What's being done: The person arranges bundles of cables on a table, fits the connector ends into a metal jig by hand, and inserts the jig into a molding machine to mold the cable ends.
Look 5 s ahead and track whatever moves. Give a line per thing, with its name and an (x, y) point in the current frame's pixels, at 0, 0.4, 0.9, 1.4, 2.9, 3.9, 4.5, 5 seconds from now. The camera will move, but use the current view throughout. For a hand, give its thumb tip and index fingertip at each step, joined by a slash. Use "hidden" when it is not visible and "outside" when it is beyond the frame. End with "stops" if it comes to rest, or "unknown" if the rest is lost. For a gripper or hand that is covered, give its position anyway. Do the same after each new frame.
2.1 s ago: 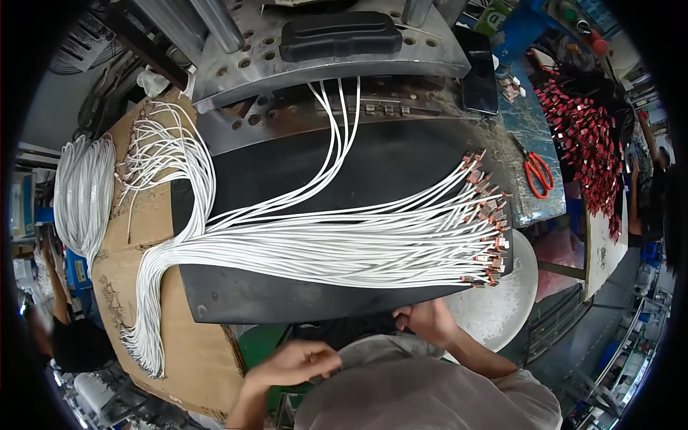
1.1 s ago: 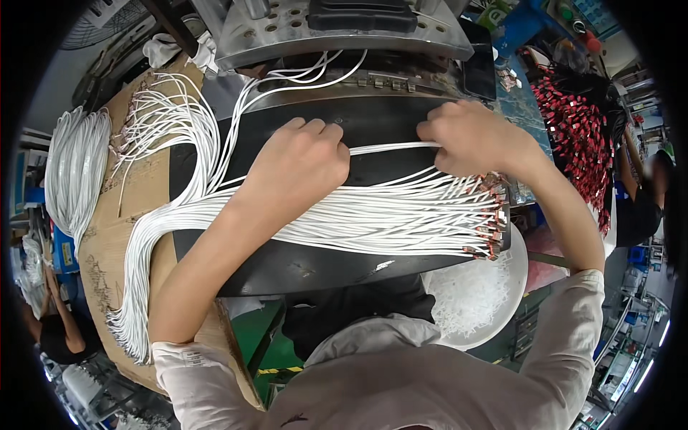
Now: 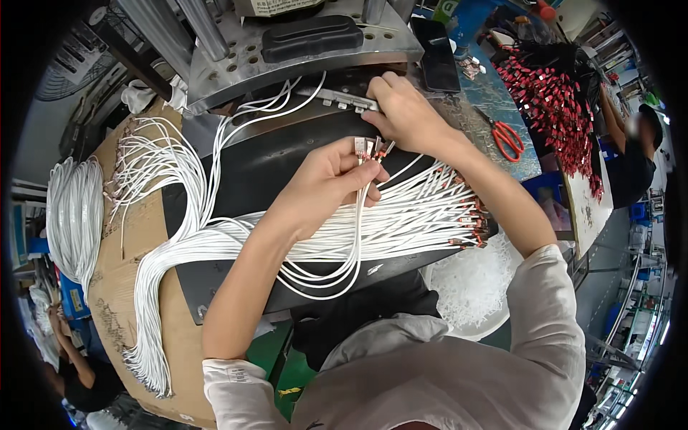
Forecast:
metal connector jig bar: (350, 101) (365, 101) (360, 109) (368, 120) stops
metal connector jig bar: hidden hidden hidden hidden hidden hidden (325, 58) (350, 94)
bunch of four white USB cables: (220, 135) (220, 135) (220, 135) (220, 135) (220, 135) (244, 111) (243, 161) hidden
bunch of four white USB cables: (358, 231) (365, 231) (368, 227) (375, 227) (378, 223) (386, 198) stops
translucent plastic sprue: hidden hidden hidden hidden hidden hidden (328, 59) (417, 153)
left hand: (377, 163)/(384, 154) (381, 162)/(380, 159) (381, 162)/(374, 158) (375, 165)/(376, 160) (372, 156)/(370, 155) (335, 107)/(324, 89) (278, 178)/(267, 188) (283, 210)/(272, 180)
right hand: (371, 113)/(376, 98) (385, 107)/(378, 122) (380, 122)/(372, 129) (384, 145)/(377, 132) (385, 148)/(379, 127) (362, 80)/(358, 71) (365, 55)/(365, 45) (403, 129)/(403, 129)

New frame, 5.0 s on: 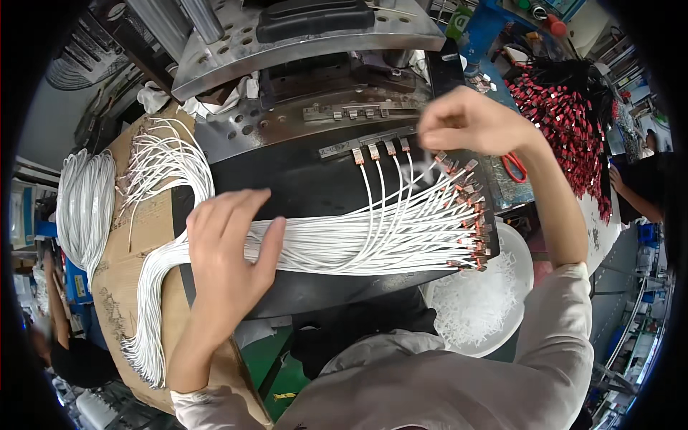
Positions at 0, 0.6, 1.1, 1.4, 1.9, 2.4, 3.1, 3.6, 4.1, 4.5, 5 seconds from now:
metal connector jig bar: (369, 142) (341, 83) hidden hidden hidden hidden hidden hidden hidden hidden hidden
bunch of four white USB cables: (387, 215) (363, 163) (326, 129) (323, 135) (323, 144) (233, 149) stops
left hand: (284, 221)/(274, 191) (407, 187)/(378, 176) (351, 97)/(329, 104) (351, 96)/(323, 89) (335, 73)/(292, 47) (265, 322)/(295, 316) (308, 326)/(321, 324) (361, 385)/(368, 370) (309, 325)/(317, 323) (355, 228)/(363, 196) (302, 243)/(295, 223)
right hand: (406, 148)/(407, 147) (376, 77)/(366, 72) (364, 40)/(364, 32) (356, 50)/(354, 40) (358, 117)/(332, 82) (450, 284)/(426, 273) (430, 277)/(409, 267) (378, 351)/(361, 336) (437, 281)/(408, 274) (351, 387)/(317, 366) (379, 177)/(376, 168)

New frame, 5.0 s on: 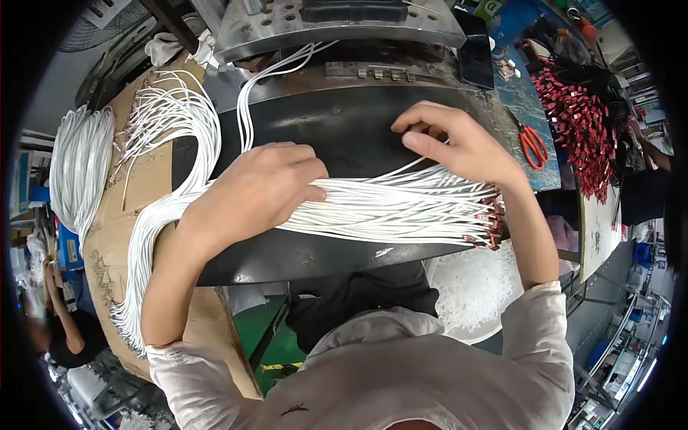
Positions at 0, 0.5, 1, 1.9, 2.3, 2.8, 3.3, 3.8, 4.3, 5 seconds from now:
metal connector jig bar: (378, 73) (378, 73) (378, 73) (389, 79) (387, 80) (386, 81) (391, 89) (382, 116) (389, 117) (388, 102)
bunch of four white USB cables: (244, 107) (244, 107) (244, 107) (244, 107) (244, 107) (244, 107) (244, 107) (244, 107) (244, 107) (281, 77)
bunch of four white USB cables: (344, 183) (372, 161) (397, 140) (365, 213) (365, 212) (370, 205) (375, 212) (385, 217) (388, 219) (403, 177)
left hand: (313, 202)/(306, 179) (313, 161)/(310, 152) (388, 147)/(399, 158) (403, 148)/(401, 138) (402, 143)/(399, 142) (397, 136)/(395, 137) (385, 138)/(383, 145) (394, 145)/(390, 145) (399, 139)/(393, 142) (332, 51)/(339, 32)
right hand: (403, 138)/(399, 131) (465, 173)/(447, 135) (514, 103)/(492, 112) (406, 89)/(401, 105) (410, 92)/(397, 107) (409, 95)/(395, 107) (403, 122)/(398, 111) (400, 140)/(394, 122) (403, 138)/(396, 118) (380, 6)/(379, 2)

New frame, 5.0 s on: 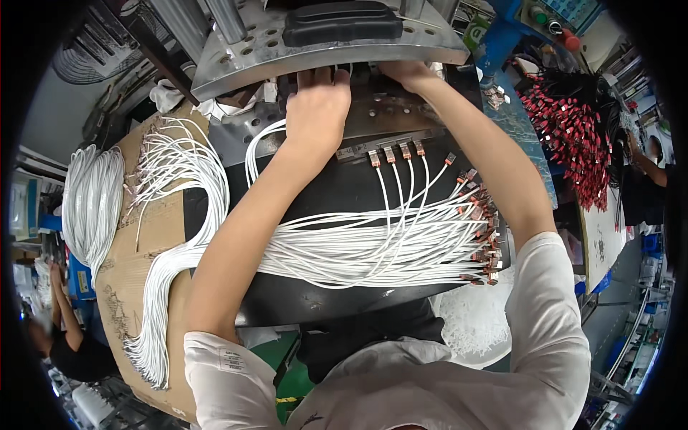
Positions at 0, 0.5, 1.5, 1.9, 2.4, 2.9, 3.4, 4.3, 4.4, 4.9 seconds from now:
metal connector jig bar: (385, 149) (385, 149) (357, 100) hidden hidden hidden hidden hidden hidden hidden
bunch of four white USB cables: (282, 127) (214, 155) hidden hidden hidden hidden hidden hidden hidden hidden
bunch of four white USB cables: (402, 220) (402, 220) (379, 180) (338, 143) (334, 165) stops
left hand: (328, 100)/(333, 81) (154, 156)/(157, 152) (421, 195)/(393, 190) (357, 108)/(337, 113) (377, 194)/(352, 156) (287, 321)/(296, 322) (288, 319)/(293, 317) outside outside (380, 298)/(397, 271)
right hand: (369, 49)/(368, 44) (430, 106)/(434, 99) (390, 97)/(376, 91) (368, 44)/(367, 32) (415, 188)/(394, 156) (457, 288)/(436, 278) (454, 286)/(427, 272) (392, 318)/(383, 327) (392, 322)/(383, 328) (384, 334)/(377, 332)

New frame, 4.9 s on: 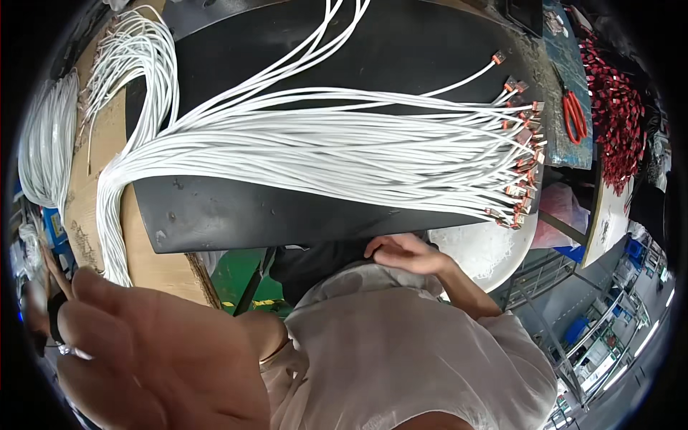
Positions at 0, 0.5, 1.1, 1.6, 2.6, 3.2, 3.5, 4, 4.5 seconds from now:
metal connector jig bar: outside outside outside outside outside outside (422, 1) (426, 18) (419, 29)
bunch of four white USB cables: (331, 27) (224, 6) stops
bunch of four white USB cables: hidden (359, 93) (403, 38) (384, 150) (392, 149) (398, 150) (401, 151) (413, 158) (414, 153)
left hand: (396, 249)/(456, 219) outside (352, 52)/(354, 63) (469, 102)/(464, 100) (435, 73)/(426, 60) (429, 61)/(419, 65) (427, 57)/(420, 60) (424, 78)/(415, 63) (425, 72)/(417, 60)
right hand: (372, 255)/(363, 249) (454, 97)/(441, 72) (531, 113)/(528, 100) (478, 79)/(469, 106) (438, 10)/(425, 31) (438, 17)/(422, 33) (437, 54)/(424, 30) (441, 57)/(428, 26) (437, 59)/(424, 32)

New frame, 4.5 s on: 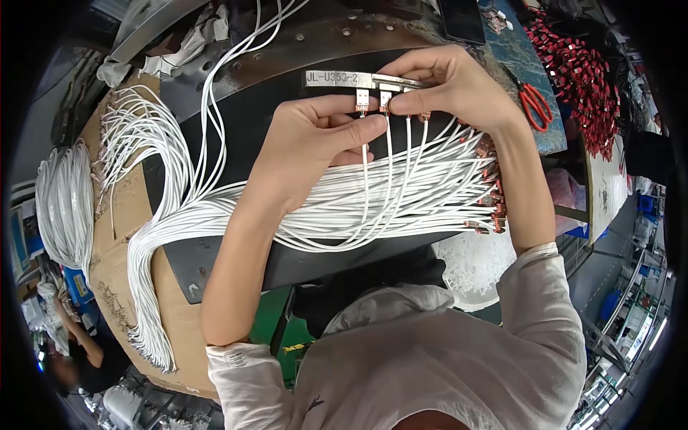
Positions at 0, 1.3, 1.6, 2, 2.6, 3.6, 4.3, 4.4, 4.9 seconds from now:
metal connector jig bar: (371, 82) (363, 75) (365, 73) (331, 39) hidden hidden hidden hidden hidden
bunch of four white USB cables: (209, 91) (155, 125) hidden hidden hidden hidden hidden hidden hidden
bunch of four white USB cables: (389, 188) (392, 157) (392, 157) (368, 124) (303, 70) (294, 79) stops
left hand: (380, 121)/(376, 109) (116, 152)/(100, 138) (370, 193)/(366, 152) (420, 131)/(387, 118) (326, 6)/(305, 15) (366, 271)/(339, 180) (276, 285)/(276, 272) (276, 282)/(277, 270) (260, 386)/(237, 403)
right hand: (391, 105)/(377, 81) (357, 23)/(354, 17) (432, 69)/(426, 47) (381, 30)/(364, 25) outside (422, 176)/(399, 142) (459, 237)/(432, 217) (459, 234)/(430, 214) (476, 207)/(461, 169)

